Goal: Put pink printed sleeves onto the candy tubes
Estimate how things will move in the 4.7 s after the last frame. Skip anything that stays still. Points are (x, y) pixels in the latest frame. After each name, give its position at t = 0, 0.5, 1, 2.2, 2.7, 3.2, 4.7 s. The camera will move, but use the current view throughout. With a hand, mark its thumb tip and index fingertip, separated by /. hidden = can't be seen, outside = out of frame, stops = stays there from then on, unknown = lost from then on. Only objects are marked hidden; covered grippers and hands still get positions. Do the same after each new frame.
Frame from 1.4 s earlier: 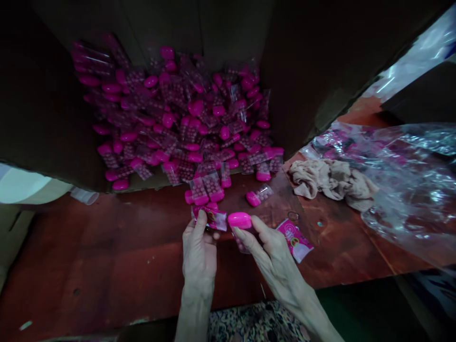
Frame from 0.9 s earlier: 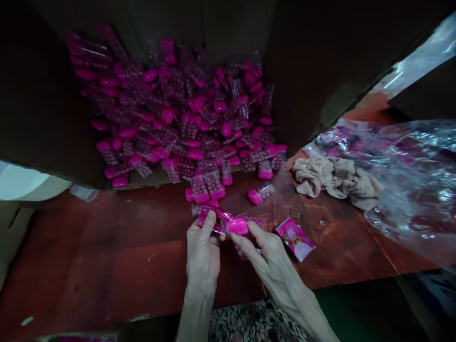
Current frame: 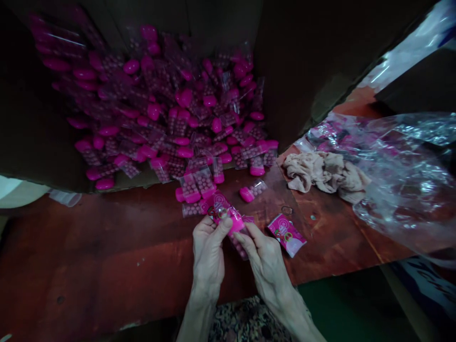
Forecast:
clear candy tube with pink cap: (239, 236) (242, 235) (233, 234) (231, 240) (230, 241) (227, 236) (227, 243)
pink printed sleeve: (222, 211) (227, 211) (219, 212) (212, 213) (205, 217) (212, 214) (210, 217)
left hand: (231, 216)/(229, 218) (240, 219)/(249, 216) (225, 219)/(236, 216) (222, 224)/(233, 228) (222, 228)/(230, 217) (212, 222)/(228, 217) (214, 225)/(223, 223)
right hand: (236, 232)/(235, 243) (242, 232)/(239, 237) (240, 244)/(230, 242) (236, 249)/(226, 245) (241, 251)/(229, 242) (237, 240)/(229, 252) (231, 254)/(218, 252)

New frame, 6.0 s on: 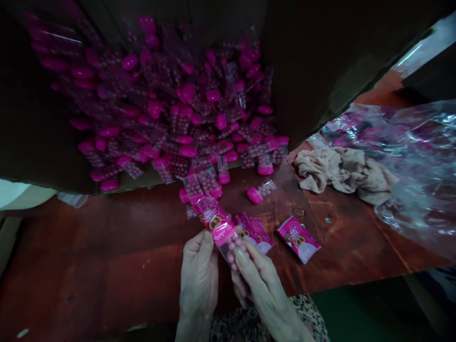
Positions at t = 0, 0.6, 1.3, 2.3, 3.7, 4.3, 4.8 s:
clear candy tube with pink cap: (231, 246) (233, 253) (231, 250) (223, 244) (214, 265) (226, 284) (245, 239)
pink printed sleeve: (212, 218) (215, 221) (212, 223) (204, 223) (196, 207) (216, 223) (202, 211)
left hand: (212, 227)/(224, 227) (220, 236)/(231, 232) (224, 232)/(232, 228) (189, 222)/(216, 224) (201, 207)/(203, 218) (220, 225)/(214, 244) (207, 209)/(211, 207)
right hand: (237, 250)/(229, 263) (237, 262)/(227, 272) (235, 260)/(228, 271) (233, 245)/(223, 224) (227, 268)/(211, 243) (237, 278)/(219, 256) (258, 243)/(248, 225)

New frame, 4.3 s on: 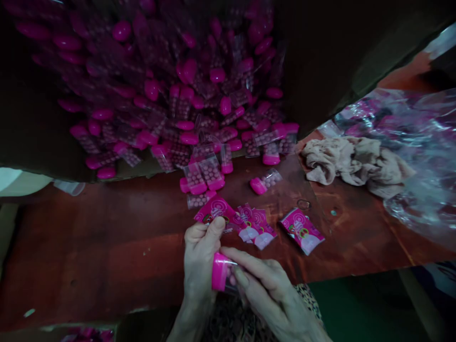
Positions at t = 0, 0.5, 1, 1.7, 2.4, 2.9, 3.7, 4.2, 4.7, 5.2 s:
clear candy tube with pink cap: (227, 276) (247, 230) (250, 229) (254, 227) (256, 226) (250, 223) (259, 228) (273, 245) (320, 274) (328, 290)
pink printed sleeve: (218, 214) (203, 201) (222, 208) (204, 208) (221, 210) (227, 208) (235, 205) (243, 209) (278, 225) (284, 232)
left hand: (222, 216)/(216, 235) (208, 199)/(212, 197) (222, 207)/(233, 209) (209, 203)/(205, 208) (223, 204)/(222, 210) (238, 207)/(234, 208) (254, 213)/(253, 212) (265, 221)/(278, 220) (307, 246)/(312, 241) (297, 245)/(320, 246)
right hand: (239, 270)/(221, 247) (261, 235)/(250, 216) (233, 230)/(233, 223) (260, 226)/(262, 231) (254, 224)/(263, 225) (251, 224)/(256, 221) (258, 229)/(263, 222) (282, 246)/(278, 234) (336, 288)/(306, 256) (353, 312)/(312, 277)

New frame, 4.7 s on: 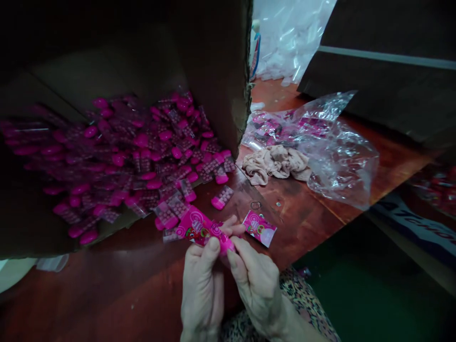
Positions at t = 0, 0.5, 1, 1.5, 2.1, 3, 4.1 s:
clear candy tube with pink cap: (228, 251) (230, 258) (226, 264) (231, 256) (226, 258) (212, 251) (206, 263)
pink printed sleeve: (199, 228) (203, 231) (200, 238) (207, 236) (206, 230) (196, 228) (193, 231)
left hand: (217, 235)/(225, 231) (211, 237)/(231, 233) (215, 239)/(224, 249) (226, 244)/(234, 237) (219, 245)/(226, 245) (202, 240)/(217, 238) (192, 245)/(205, 230)
right hand: (235, 256)/(222, 243) (239, 265)/(225, 255) (233, 260)/(227, 271) (240, 250)/(230, 252) (233, 244)/(223, 254) (213, 253)/(207, 258) (208, 254)/(209, 280)

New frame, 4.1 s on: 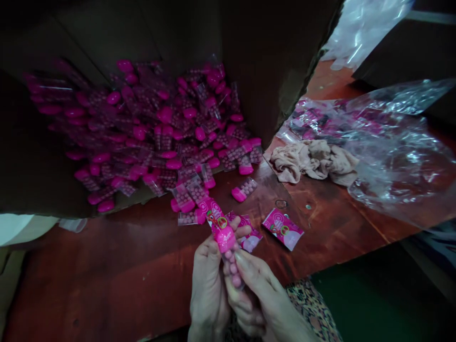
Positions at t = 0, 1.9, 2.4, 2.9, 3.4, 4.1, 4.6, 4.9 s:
clear candy tube with pink cap: (230, 257) (225, 262) (232, 241) (227, 250) (228, 257) (230, 242) (224, 244) (224, 240)
pink printed sleeve: (216, 220) (206, 235) (223, 219) (209, 237) (213, 241) (217, 222) (214, 219) (213, 218)
left hand: (215, 235)/(227, 221) (216, 250)/(228, 251) (218, 234)/(231, 228) (201, 232)/(194, 239) (198, 220)/(203, 221) (220, 240)/(218, 235) (211, 232)/(213, 226) (213, 233)/(216, 230)
right hand: (235, 249)/(232, 276) (223, 272)/(214, 239) (225, 247)/(227, 222) (223, 253)/(218, 234) (227, 253)/(216, 240) (227, 241)/(226, 215) (222, 238)/(222, 216) (222, 238)/(227, 211)

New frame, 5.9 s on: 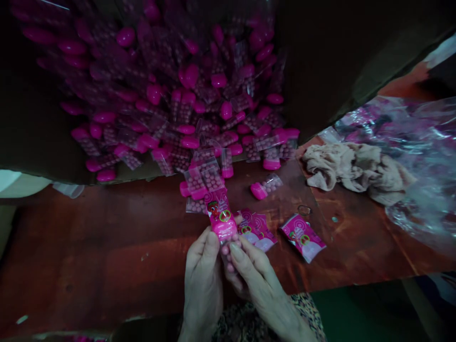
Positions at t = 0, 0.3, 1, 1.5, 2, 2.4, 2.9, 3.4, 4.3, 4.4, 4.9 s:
pink printed sleeve: (221, 215) (223, 218) (212, 223) (202, 225) (205, 229) (204, 229) (208, 222) (209, 231) (212, 237) (211, 235) (209, 234)
left hand: (216, 229)/(229, 220) (220, 236)/(233, 228) (215, 234)/(238, 232) (217, 228)/(226, 230) (218, 242)/(232, 234) (216, 240)/(237, 234) (211, 235)/(194, 206) (212, 236)/(211, 227) (209, 228)/(212, 227) stops
right hand: (233, 245)/(220, 252) (234, 248)/(225, 255) (226, 253)/(228, 269) (219, 257)/(221, 267) (227, 259)/(218, 260) (222, 257)/(212, 249) (228, 249)/(223, 264) (234, 254)/(223, 244) (239, 253)/(226, 227) (240, 252)/(230, 225) (238, 251)/(226, 230)

